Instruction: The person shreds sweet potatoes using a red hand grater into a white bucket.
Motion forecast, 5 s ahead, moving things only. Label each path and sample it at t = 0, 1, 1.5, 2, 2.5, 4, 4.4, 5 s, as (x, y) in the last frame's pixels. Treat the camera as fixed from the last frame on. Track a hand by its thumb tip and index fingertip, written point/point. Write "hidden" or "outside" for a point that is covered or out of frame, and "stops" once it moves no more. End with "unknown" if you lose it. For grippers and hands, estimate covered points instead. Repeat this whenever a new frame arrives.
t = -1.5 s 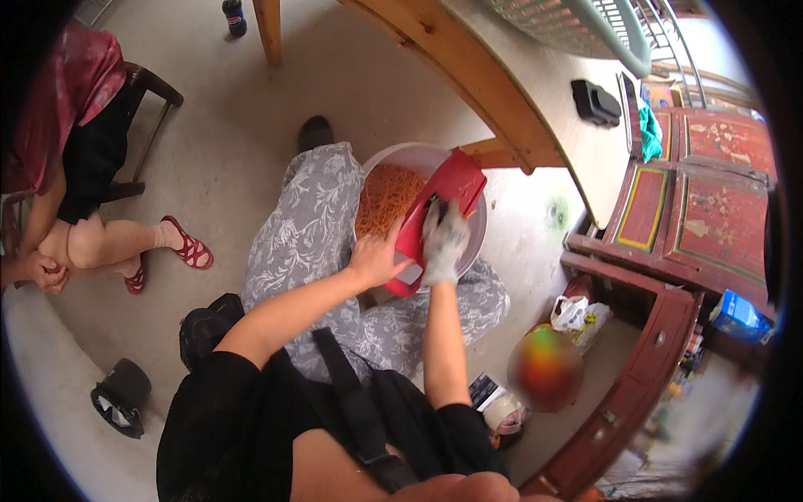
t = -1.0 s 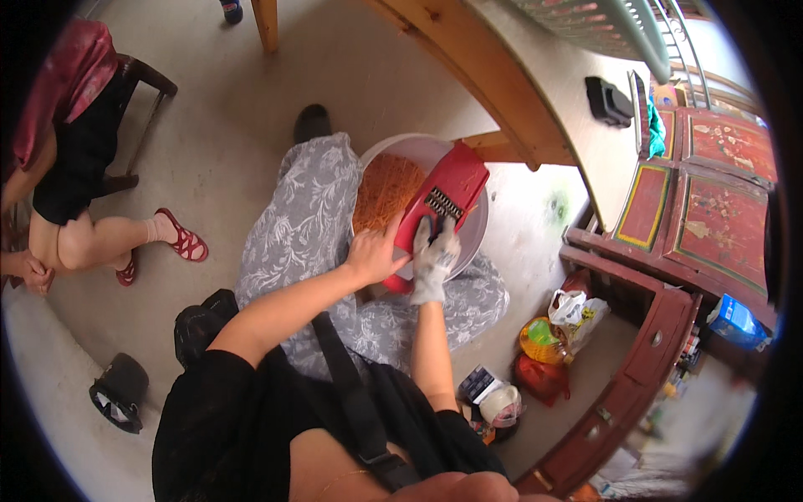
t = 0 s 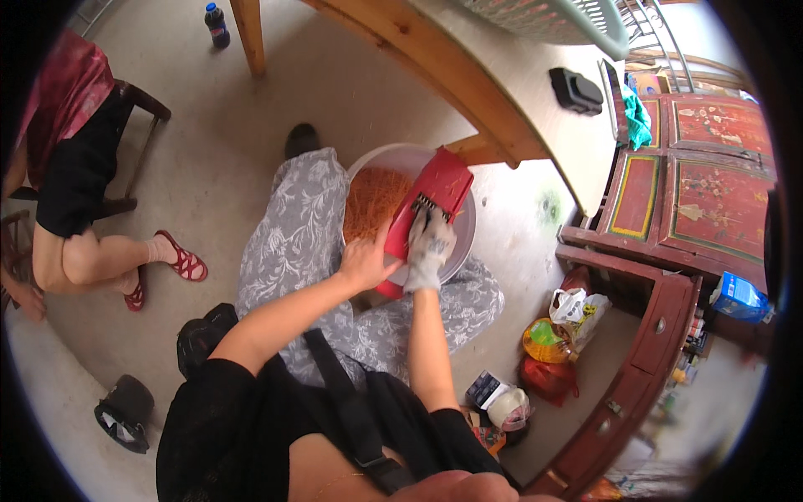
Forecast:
right hand: (424, 204)/(428, 210) (423, 206)/(432, 210) (422, 208)/(429, 214) (435, 206)/(439, 216) (420, 224)/(426, 229) (439, 196)/(441, 207) (453, 212)/(451, 214) (415, 231)/(425, 230)

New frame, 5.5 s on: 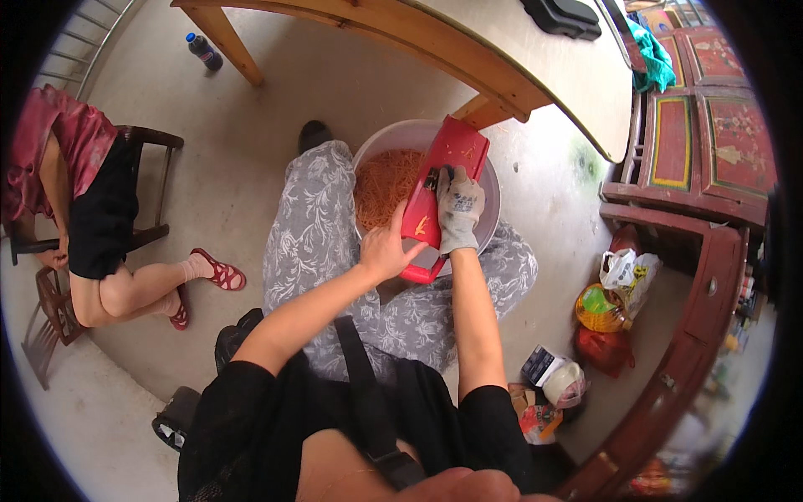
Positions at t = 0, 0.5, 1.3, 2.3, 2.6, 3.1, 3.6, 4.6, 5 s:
red hand grater: (440, 197) (440, 198) (434, 201) (427, 192) (401, 213) (429, 195) (423, 219) (421, 187) (422, 191)
left hand: (422, 248)/(399, 201) (421, 243)/(400, 197) (414, 243)/(395, 196) (396, 233)/(387, 193) (362, 248)/(353, 206) (427, 244)/(426, 222) (399, 213)/(401, 195) (370, 232)/(365, 199) (383, 271)/(376, 210)
right hand: (441, 177)/(452, 182) (440, 172)/(449, 180) (425, 178)/(437, 182) (451, 237)/(464, 227) (458, 225)/(478, 214) (462, 221)/(479, 212) (467, 219)/(479, 211) (420, 226)/(423, 205) (439, 215)/(445, 198)

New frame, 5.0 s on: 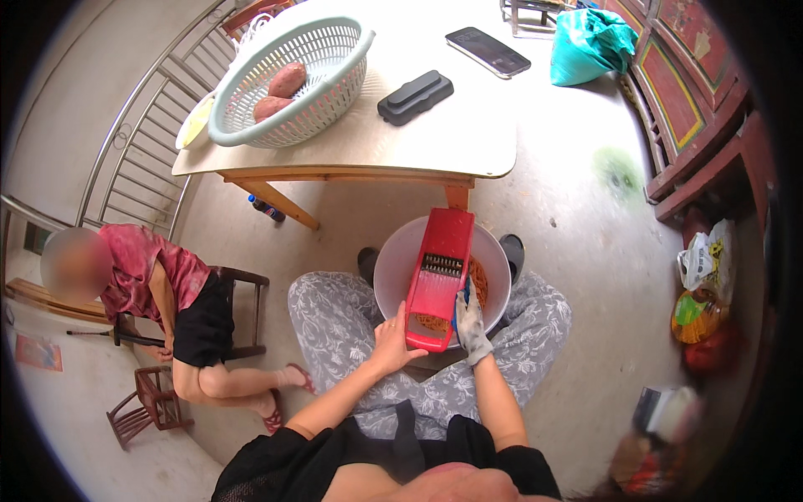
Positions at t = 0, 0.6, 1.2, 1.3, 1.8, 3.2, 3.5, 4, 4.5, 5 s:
red hand grater: (439, 276) (442, 278) (453, 277) stops
large sweet potato: (271, 109) (271, 109) (271, 109) (276, 109) (267, 30) (454, 291) (453, 294) (460, 214) (463, 224) (450, 252)
left hand: (424, 352)/(402, 301) (433, 350)/(409, 303) (445, 350)/(425, 309) (445, 351)/(425, 310) (446, 351)/(426, 311) (441, 359)/(438, 318) (446, 361)/(442, 325) (450, 355)/(447, 322) stops
right hand: (460, 292)/(468, 276) (481, 284)/(493, 272) (258, 93)/(274, 74) (267, 108)/(284, 81) (261, 34)/outside (443, 305)/(452, 273) (439, 299)/(448, 274) (449, 219)/(463, 203) (447, 232)/(462, 218) (434, 254)/(450, 237)

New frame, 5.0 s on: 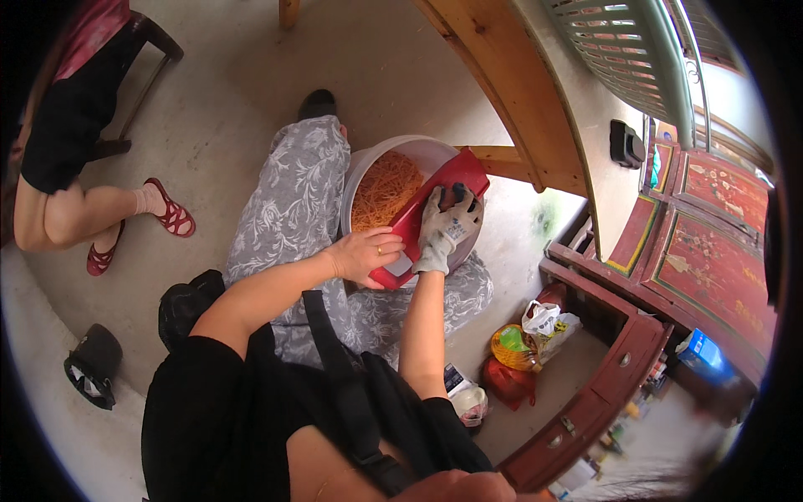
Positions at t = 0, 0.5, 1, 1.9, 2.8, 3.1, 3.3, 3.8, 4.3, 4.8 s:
large sweet potato: (452, 200) (419, 239) (436, 226) (481, 198) (476, 184) (443, 214) (474, 198) (441, 215) (453, 227) (441, 235)
right hand: (438, 190)/(462, 187) (411, 226)/(442, 215) (419, 220)/(451, 212) (464, 195)/(489, 196) (464, 178)/(486, 177) (431, 205)/(457, 201) (454, 192)/(477, 190) (429, 204)/(453, 195) (474, 226)/(473, 210) (433, 233)/(461, 224)

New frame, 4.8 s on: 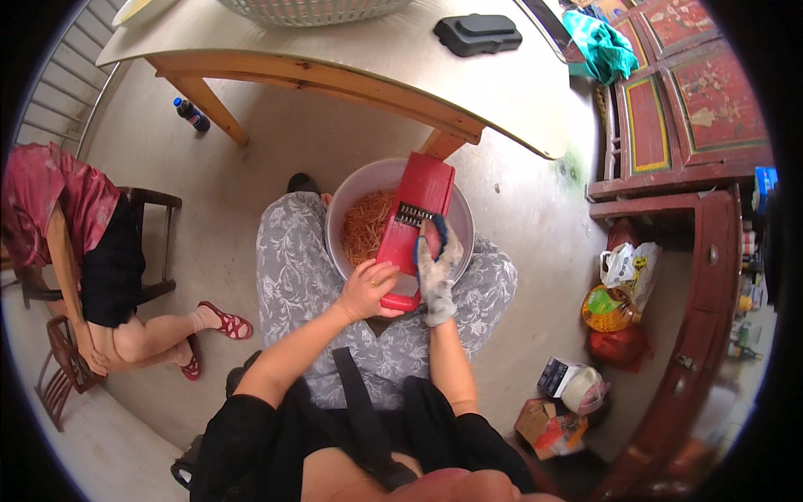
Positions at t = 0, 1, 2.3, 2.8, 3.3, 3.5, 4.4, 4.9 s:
large sweet potato: (432, 238) (427, 208) (432, 214) (446, 173) (441, 200) (427, 224) (428, 213) (433, 196)
left hand: (399, 310)/(395, 281) (407, 311)/(402, 282) stops
right hand: (421, 241)/(445, 219) (418, 195)/(436, 182) (417, 219)/(431, 205) (431, 177)/(447, 167) (427, 199)/(443, 188) (417, 222)/(432, 209) (414, 211)/(429, 199) (422, 197)/(438, 189)

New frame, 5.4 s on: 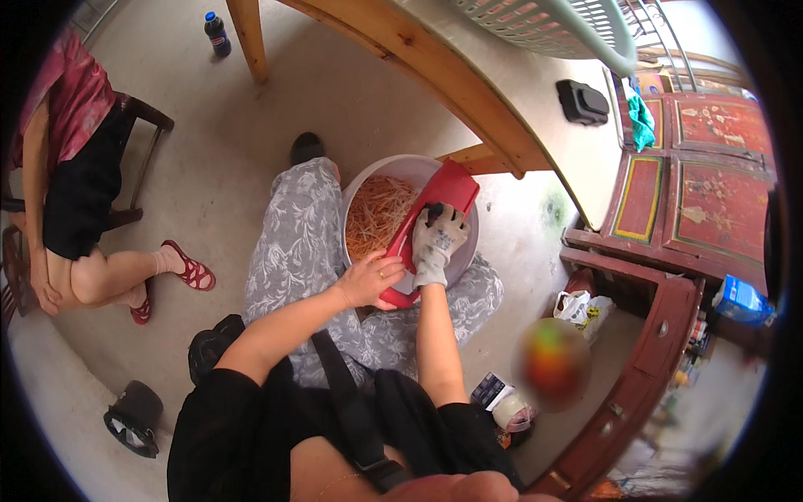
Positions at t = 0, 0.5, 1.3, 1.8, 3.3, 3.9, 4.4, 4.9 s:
large sweet potato: (438, 217) (462, 187) (438, 209) (422, 223) (488, 242) (478, 239) (468, 234) (426, 236)
left hand: (394, 305)/(402, 273) (394, 303)/(403, 271) (388, 301)/(401, 265) (384, 271)/(390, 229) (401, 214)/(401, 204) (369, 206)/(373, 193) (370, 247)/(367, 227) (383, 285)/(393, 245)
right hand: (427, 210)/(442, 206) (448, 185)/(462, 181) (445, 240)/(448, 231) (422, 239)/(451, 228) (515, 251)/(501, 220) (506, 247)/(493, 218) (500, 239)/(483, 209) (445, 222)/(446, 216)

